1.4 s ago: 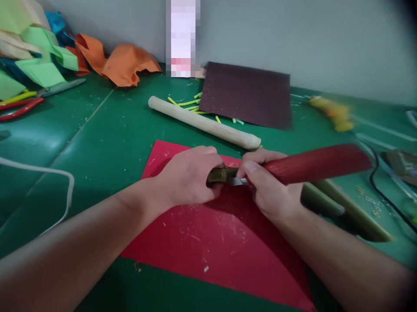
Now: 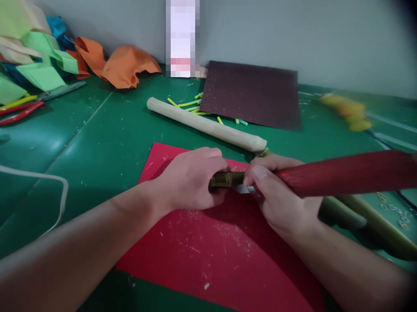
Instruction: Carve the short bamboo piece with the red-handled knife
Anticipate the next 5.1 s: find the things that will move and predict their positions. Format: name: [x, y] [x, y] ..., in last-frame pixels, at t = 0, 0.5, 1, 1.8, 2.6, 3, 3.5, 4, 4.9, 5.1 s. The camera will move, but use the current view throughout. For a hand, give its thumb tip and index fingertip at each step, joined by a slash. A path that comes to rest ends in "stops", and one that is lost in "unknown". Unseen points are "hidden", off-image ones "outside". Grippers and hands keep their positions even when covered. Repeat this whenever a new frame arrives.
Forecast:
red-handled carving knife: [328, 177] [336, 171] [337, 178] [333, 170] [333, 170] [332, 170] [332, 172] [332, 171] [333, 173] [333, 169]
left hand: [220, 187]/[217, 182] [222, 185]/[220, 180] [222, 186]/[223, 180] stops
right hand: [248, 166]/[250, 185] [253, 164]/[254, 184] [250, 163]/[253, 183] [254, 160]/[255, 179] [254, 157]/[255, 174] [251, 163]/[254, 181] [252, 162]/[255, 180] [250, 162]/[254, 180] [250, 163]/[255, 182] [255, 158]/[258, 174]

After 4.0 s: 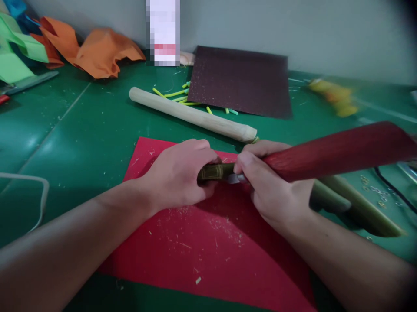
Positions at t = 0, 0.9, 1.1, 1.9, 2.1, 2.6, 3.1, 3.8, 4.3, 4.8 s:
right hand: [236, 152]/[241, 171] [236, 154]/[241, 174] [241, 147]/[244, 165] [237, 151]/[241, 169] [240, 148]/[242, 170] [239, 151]/[241, 169] [244, 144]/[245, 162] [242, 149]/[244, 168] [241, 145]/[243, 164] [239, 149]/[243, 167]

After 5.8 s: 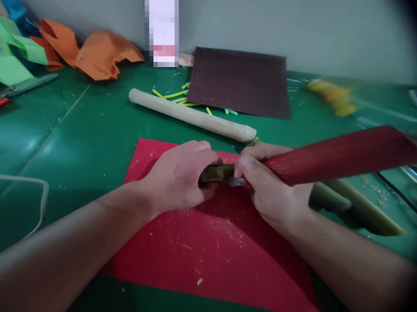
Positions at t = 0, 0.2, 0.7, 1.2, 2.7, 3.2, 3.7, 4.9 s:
right hand: [236, 159]/[242, 179] [237, 156]/[242, 174] [240, 154]/[243, 171] [235, 160]/[242, 181] [237, 158]/[242, 179] [244, 151]/[245, 171] [244, 150]/[247, 168] [241, 153]/[244, 174]

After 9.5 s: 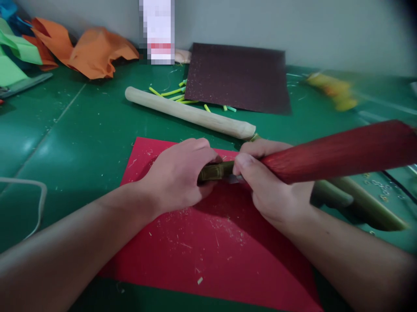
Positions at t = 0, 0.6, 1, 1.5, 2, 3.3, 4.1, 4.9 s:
right hand: [236, 155]/[242, 175] [234, 153]/[240, 175] [239, 150]/[243, 171] [239, 151]/[241, 171] [240, 148]/[244, 169] [237, 152]/[242, 171] [240, 148]/[243, 167] [238, 148]/[244, 165]

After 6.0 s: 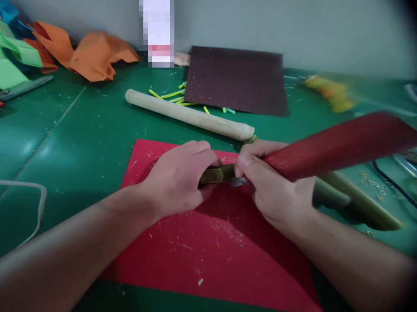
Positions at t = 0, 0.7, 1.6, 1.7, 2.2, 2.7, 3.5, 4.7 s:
red-handled carving knife: [321, 152] [320, 154] [325, 152] [325, 155] [325, 155] [324, 168] [315, 166] [296, 151]
left hand: [212, 179]/[213, 172] [210, 180]/[213, 171] [212, 180]/[213, 173] [212, 181]/[214, 173] [213, 181]/[214, 174] [213, 179]/[213, 172] [211, 174]/[208, 169] [205, 178]/[200, 175]
right hand: [239, 153]/[244, 174] [239, 148]/[243, 164] [243, 153]/[244, 171] [243, 151]/[245, 168] [243, 152]/[244, 170] [247, 150]/[244, 171] [230, 152]/[234, 167] [220, 158]/[224, 168]

